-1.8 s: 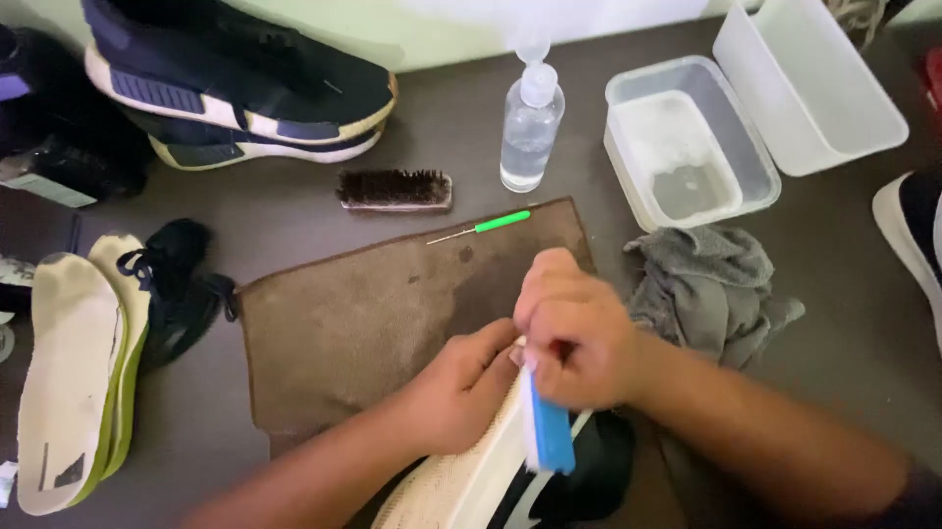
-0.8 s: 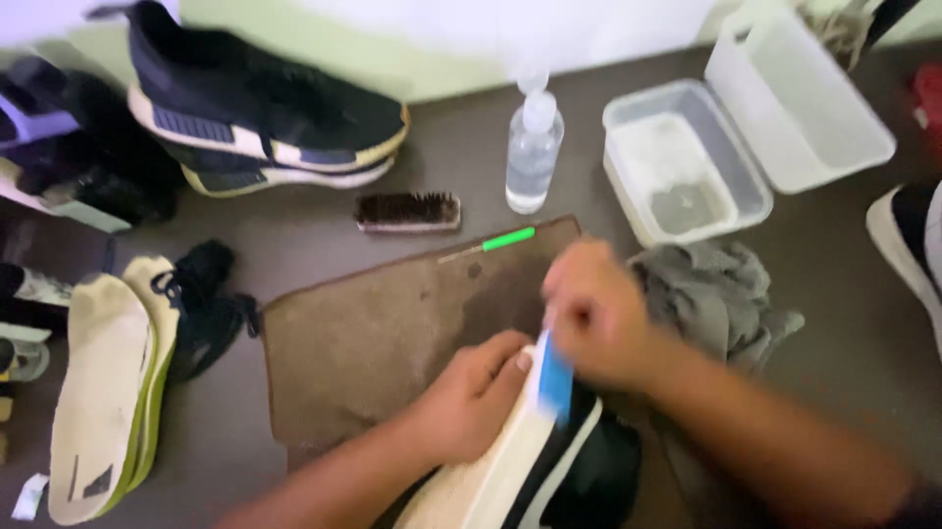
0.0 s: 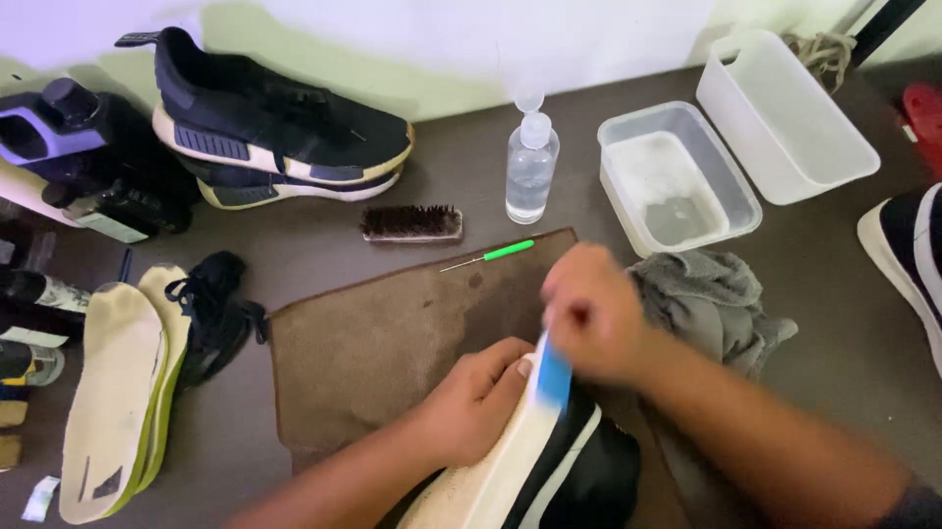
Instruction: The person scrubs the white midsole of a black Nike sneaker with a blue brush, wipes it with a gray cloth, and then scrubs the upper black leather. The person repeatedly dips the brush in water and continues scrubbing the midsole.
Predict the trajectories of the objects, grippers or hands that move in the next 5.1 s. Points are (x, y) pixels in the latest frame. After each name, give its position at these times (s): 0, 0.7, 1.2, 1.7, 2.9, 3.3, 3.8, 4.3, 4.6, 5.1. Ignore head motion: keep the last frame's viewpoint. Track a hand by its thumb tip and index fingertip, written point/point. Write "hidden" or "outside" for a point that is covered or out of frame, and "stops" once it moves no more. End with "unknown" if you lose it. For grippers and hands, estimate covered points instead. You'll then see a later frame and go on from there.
black Nike high-top sneaker: (530, 464) (521, 466) (520, 468) (516, 455) (477, 431) stops
blue and red scrub brush: (555, 356) (562, 348) (561, 362) (561, 355) (521, 300) (508, 350) (508, 330) (517, 303) (505, 311) (501, 311)
left hand: (526, 361)/(541, 376) (524, 355)/(538, 372) (522, 356)/(538, 368) (506, 331)/(538, 344) (477, 313)/(510, 309) (480, 316)/(506, 311) (481, 318)/(510, 316) (477, 315)/(511, 310) (473, 319)/(510, 317) (469, 323)/(506, 312)
right hand: (556, 297)/(558, 322) (536, 295)/(561, 320) (535, 309)/(557, 323) (525, 291)/(570, 317) (504, 264)/(524, 278) (471, 305)/(490, 310) (480, 285)/(498, 297) (497, 252)/(527, 270) (488, 265)/(520, 278) (486, 267)/(510, 279)

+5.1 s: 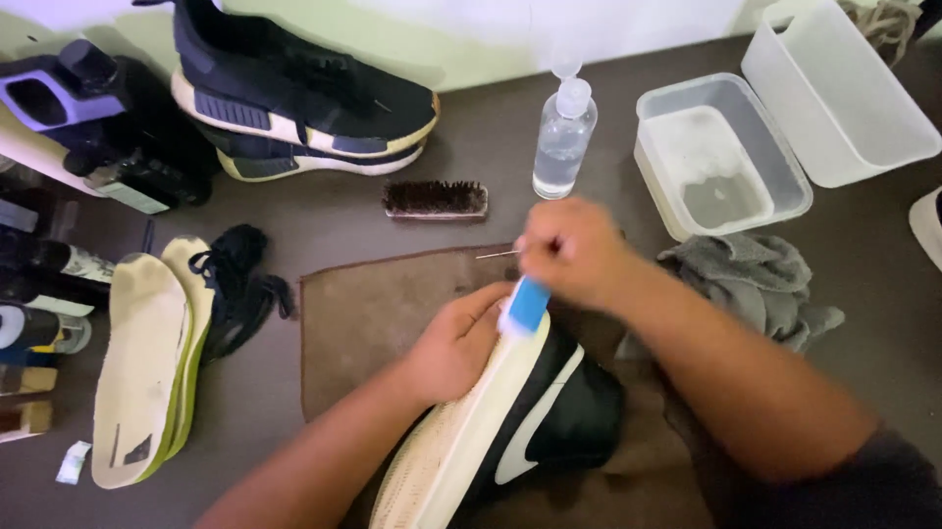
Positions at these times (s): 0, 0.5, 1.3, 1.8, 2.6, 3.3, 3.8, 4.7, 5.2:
blue and red scrub brush: (530, 294) (531, 324) (518, 360) (537, 335) (543, 318) (546, 322) (541, 347) (544, 308) (538, 348)
left hand: (495, 305)/(533, 294) (504, 299)/(535, 292) (490, 305)/(521, 309) (507, 299)/(536, 297) stops
right hand: (515, 248)/(540, 261) (502, 275)/(520, 287) (485, 304)/(514, 316) (507, 282)/(532, 291) (518, 266)/(546, 278) (518, 271)/(536, 284) (511, 288)/(545, 308) (523, 258)/(543, 275) (510, 289)/(521, 301)

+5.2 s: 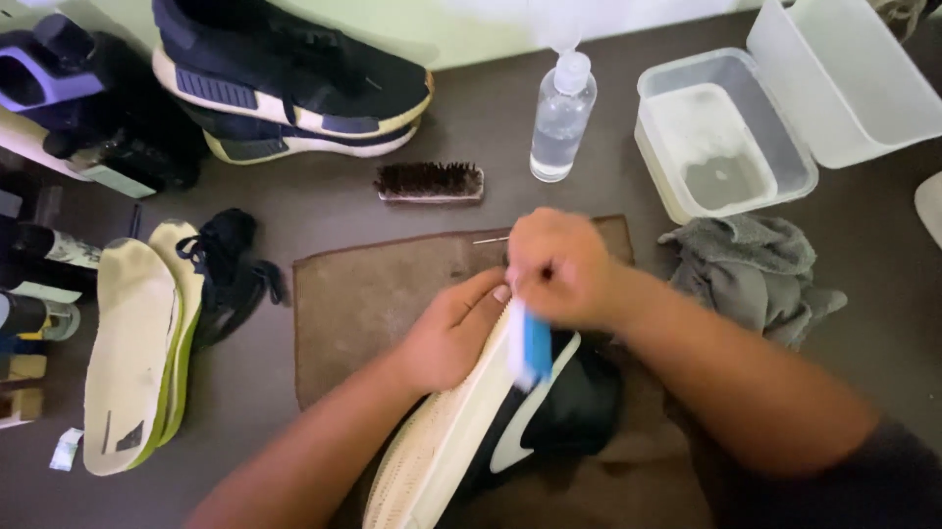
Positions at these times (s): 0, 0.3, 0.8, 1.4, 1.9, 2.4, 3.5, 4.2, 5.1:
blue and red scrub brush: (534, 335) (535, 329) (529, 349) (522, 376) (524, 357) (545, 299) (551, 285) (520, 389) (530, 363)
right hand: (505, 274)/(517, 287) (506, 268)/(524, 282) (505, 288)/(549, 304) (501, 316)/(528, 329) (511, 296)/(532, 306) (542, 246)/(563, 258) (551, 233)/(586, 245) (498, 322)/(537, 336) (513, 310)/(540, 313)

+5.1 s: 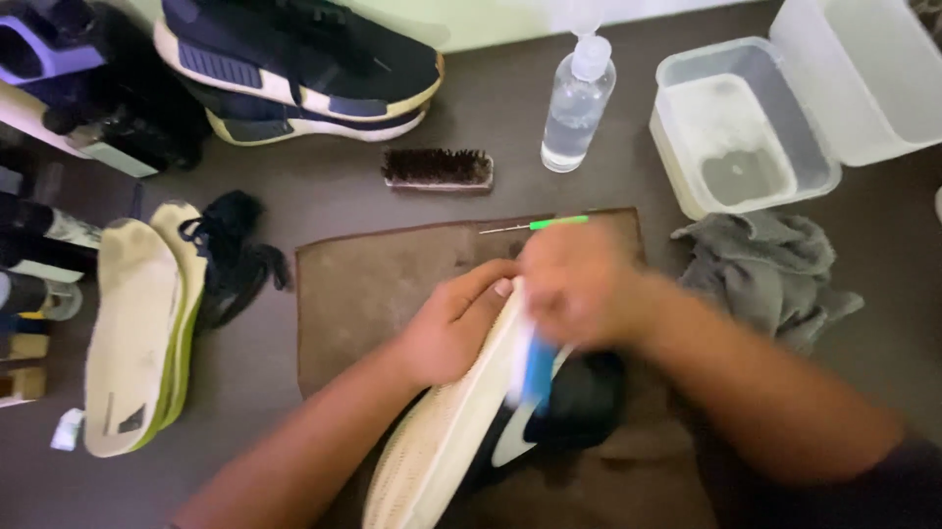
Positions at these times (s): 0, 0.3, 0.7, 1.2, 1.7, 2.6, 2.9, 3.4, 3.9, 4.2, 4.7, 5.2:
blue and red scrub brush: (537, 357) (540, 335) (540, 310) (557, 285) (550, 327) (567, 287) (540, 401) (619, 287) (592, 346) (607, 362) stops
gray cloth: (762, 276) (762, 276) (762, 276) (762, 276) (762, 276) (762, 276) (762, 276) (762, 276) (762, 276) (749, 301) (786, 334) (582, 394)
left hand: (502, 279)/(533, 274) (499, 279)/(530, 275) (502, 274)/(535, 273) (501, 278)/(536, 278) (504, 284)/(535, 282) (506, 283)/(539, 279) (500, 289)/(533, 276) (506, 277)/(537, 285) (503, 278)/(534, 298) (512, 279)/(519, 313) (508, 283)/(529, 306) (509, 282)/(504, 320)
right hand: (520, 303)/(549, 307) (530, 282)/(555, 288) (552, 255)/(586, 266) (555, 232)/(585, 249) (518, 278)/(544, 291) (553, 236)/(585, 250) (512, 302)/(558, 320) (651, 237)/(656, 219) (618, 308)/(616, 286) (690, 339)/(733, 261) (785, 342)/(798, 285) (614, 361)/(623, 261)

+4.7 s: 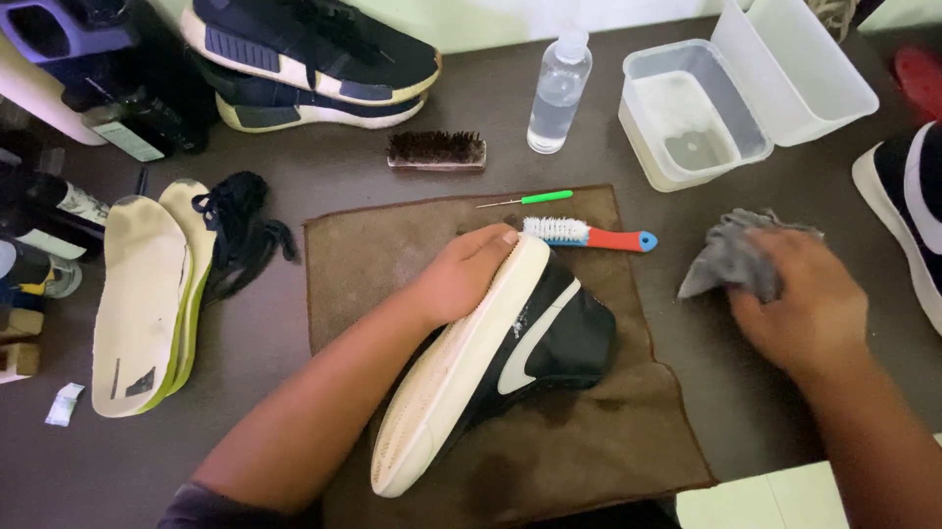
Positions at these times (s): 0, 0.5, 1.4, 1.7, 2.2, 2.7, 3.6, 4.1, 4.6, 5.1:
gray cloth: (740, 257) (600, 218) (503, 335) (565, 405) (548, 276) (494, 378) (540, 264) (475, 402) (760, 242) (783, 222)
left hand: (509, 233)/(526, 257) (510, 232)/(506, 267) (513, 234)/(514, 262) (514, 235)/(518, 264) (509, 236)/(513, 263) (508, 237)/(511, 264) (507, 237)/(513, 261) (506, 235)/(516, 262) (505, 235)/(519, 260) (505, 236)/(523, 258)
right hand: (741, 283)/(747, 233) (608, 264)/(612, 181) (500, 436)/(463, 414) (621, 486)/(570, 369) (521, 314)/(532, 236) (486, 416)/(466, 393) (534, 285)/(522, 254) (476, 450)/(467, 443) (752, 263)/(784, 225) (765, 241)/(810, 226)

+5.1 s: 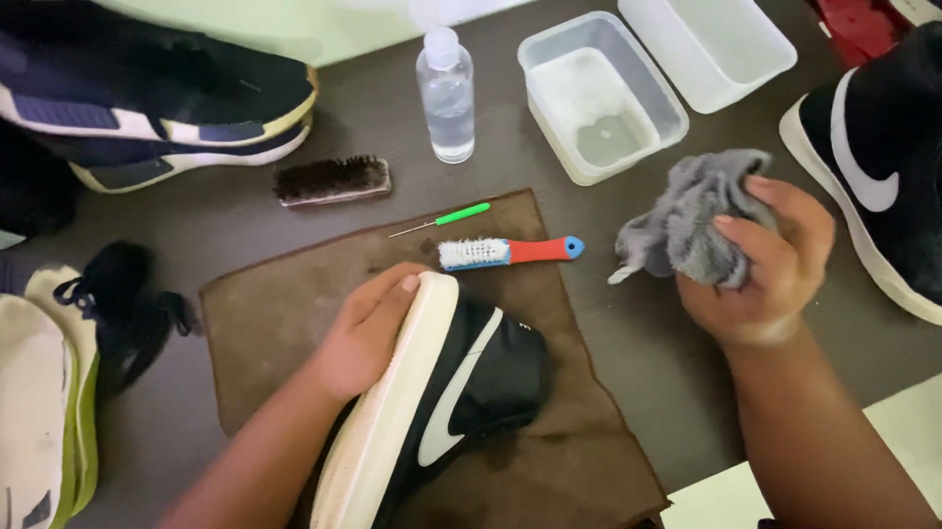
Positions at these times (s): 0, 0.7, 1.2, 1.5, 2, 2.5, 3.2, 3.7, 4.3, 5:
black Nike high-top sneaker: (430, 392) (391, 399) (316, 342) (338, 326) (431, 294) (479, 275) (459, 231) (523, 334) (437, 254) (445, 245)
gray cloth: (702, 220) (649, 233) (649, 233) (649, 233) (649, 233) (649, 233) (693, 253) (871, 259) (652, 331) (817, 335)
left hand: (412, 276)/(440, 294) (371, 280)/(400, 271) (302, 518)/(232, 399) (360, 479)/(292, 375) (528, 403)/(470, 322) (489, 381)/(468, 280) (679, 250)/(680, 241) (743, 182)/(774, 193) (632, 386)/(625, 357) (812, 208)/(858, 229)
right hand: (687, 242)/(728, 225) (669, 242)/(735, 186) (561, 344)/(566, 315) (552, 355)/(555, 323) (530, 403)/(524, 294) (534, 360)/(539, 267) (543, 369)/(542, 318) (545, 387)/(543, 315) (535, 372)/(536, 312) (519, 394)/(522, 331)

